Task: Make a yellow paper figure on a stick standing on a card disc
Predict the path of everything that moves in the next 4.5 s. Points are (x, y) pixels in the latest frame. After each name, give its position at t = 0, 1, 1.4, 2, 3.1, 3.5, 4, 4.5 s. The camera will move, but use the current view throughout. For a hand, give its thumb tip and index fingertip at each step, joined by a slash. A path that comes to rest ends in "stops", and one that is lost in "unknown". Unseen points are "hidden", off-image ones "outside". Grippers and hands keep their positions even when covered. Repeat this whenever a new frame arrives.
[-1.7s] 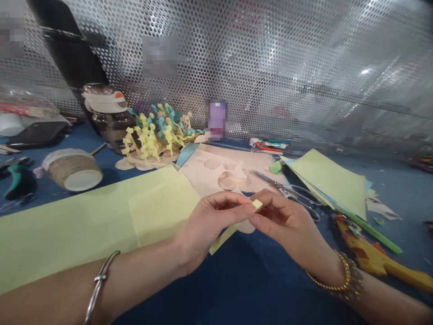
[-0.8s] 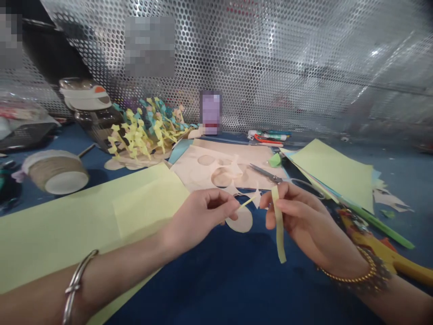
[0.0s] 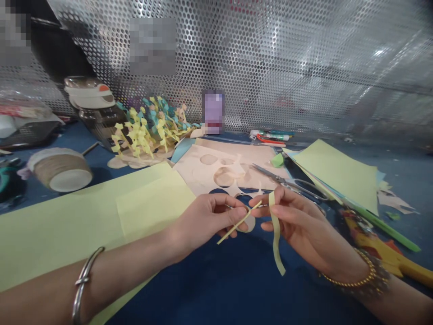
yellow paper strip: (276, 235) (287, 260) (281, 261) (280, 261) (283, 260) (281, 255) stops
left hand: (251, 208)/(248, 218) (255, 214)/(250, 213) (255, 215)/(254, 210) (255, 215)/(256, 214) (252, 212)/(253, 209) (251, 211)/(251, 209) (252, 214)/(256, 213) (253, 215)/(257, 214)
right hand: (269, 205)/(277, 209) (259, 211)/(267, 220) (256, 217)/(267, 224) (256, 218)/(265, 224) (257, 221)/(253, 213) (259, 217)/(253, 212) (256, 211)/(256, 218) (256, 210)/(255, 215)

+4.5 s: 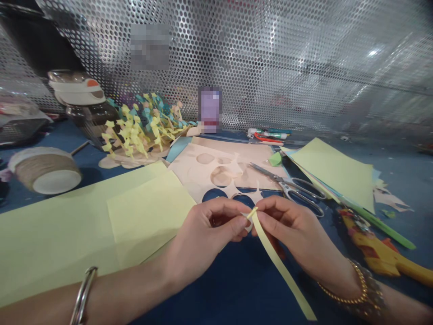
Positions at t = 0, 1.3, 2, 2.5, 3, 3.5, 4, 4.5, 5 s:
yellow paper strip: (277, 261) (239, 262) (209, 255) (210, 228) (209, 246) (215, 248) (215, 218) (217, 210) (217, 202)
left hand: (251, 218)/(255, 216) (250, 221)/(255, 219) (252, 223)/(255, 220) (250, 223)/(242, 214) (254, 225)/(243, 215) (251, 222)/(242, 214) (254, 223)/(251, 217) (257, 226)/(250, 216) (250, 211)/(254, 224)
right hand: (254, 211)/(253, 217) (251, 215)/(251, 219) (252, 217)/(251, 217) (253, 218)/(250, 221) (252, 222)/(251, 223) (250, 222)/(247, 220) (253, 220)/(250, 221) stops

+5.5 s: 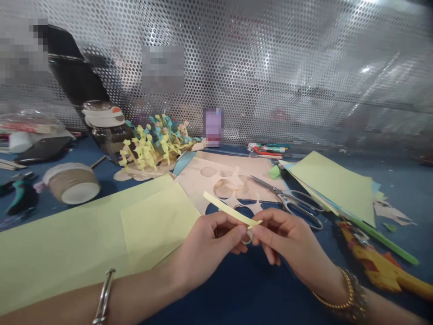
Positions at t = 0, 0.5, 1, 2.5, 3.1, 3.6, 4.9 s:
yellow paper strip: (231, 211) (240, 211) (251, 211) (256, 214) (253, 222) (256, 230) (259, 232)
thin yellow stick: (246, 229) (250, 229) (248, 226) (244, 218) (243, 221) (246, 222) (247, 223)
left hand: (251, 228)/(250, 235) (249, 235)/(248, 234) (245, 234)/(245, 203) (247, 225)/(246, 208) (249, 226)/(248, 219) (252, 228)/(248, 223) (253, 229)/(248, 223)
right hand: (251, 226)/(250, 227) (256, 225)/(256, 225) (258, 221)/(257, 218) (257, 223)/(252, 211) (254, 227)/(251, 223) (252, 230)/(252, 228) (253, 224)/(253, 226)

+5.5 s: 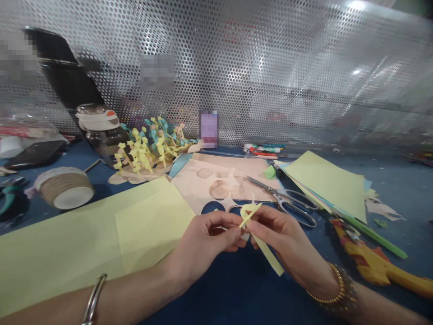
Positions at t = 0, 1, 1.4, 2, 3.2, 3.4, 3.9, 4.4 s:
yellow paper strip: (258, 238) (254, 237) (254, 237) (253, 246) stops

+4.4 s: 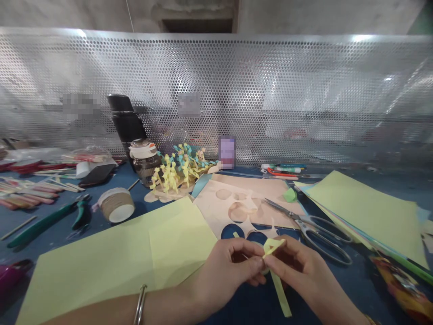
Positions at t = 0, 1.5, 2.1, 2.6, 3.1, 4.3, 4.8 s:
yellow paper strip: (275, 275) (278, 278) (277, 274) (277, 274) (276, 274) (271, 267) (269, 264)
right hand: (264, 255)/(269, 262) (265, 255)/(270, 261) (266, 254)/(271, 261) (265, 254)/(270, 262) (266, 256)/(270, 261) (270, 247)/(274, 248) (262, 257)/(267, 267)

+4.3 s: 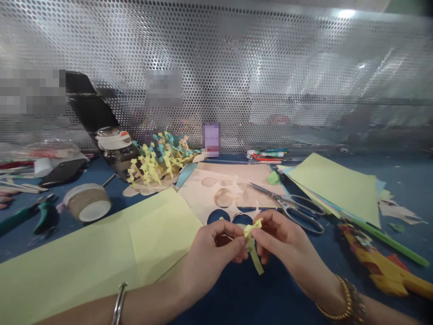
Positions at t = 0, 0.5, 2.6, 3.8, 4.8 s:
yellow paper strip: (252, 246) (250, 243) (242, 227) stops
thin yellow stick: (245, 237) (245, 236) (233, 222) stops
yellow hot glue gun: (378, 266) (378, 266) (332, 222) (301, 229) (301, 230)
left hand: (251, 236)/(246, 239) (249, 236)/(243, 238) (237, 221)/(236, 228) stops
right hand: (251, 228)/(255, 228) (244, 238)/(249, 246) (312, 236)/(300, 249) (281, 241)/(305, 275) (280, 239)/(306, 273)

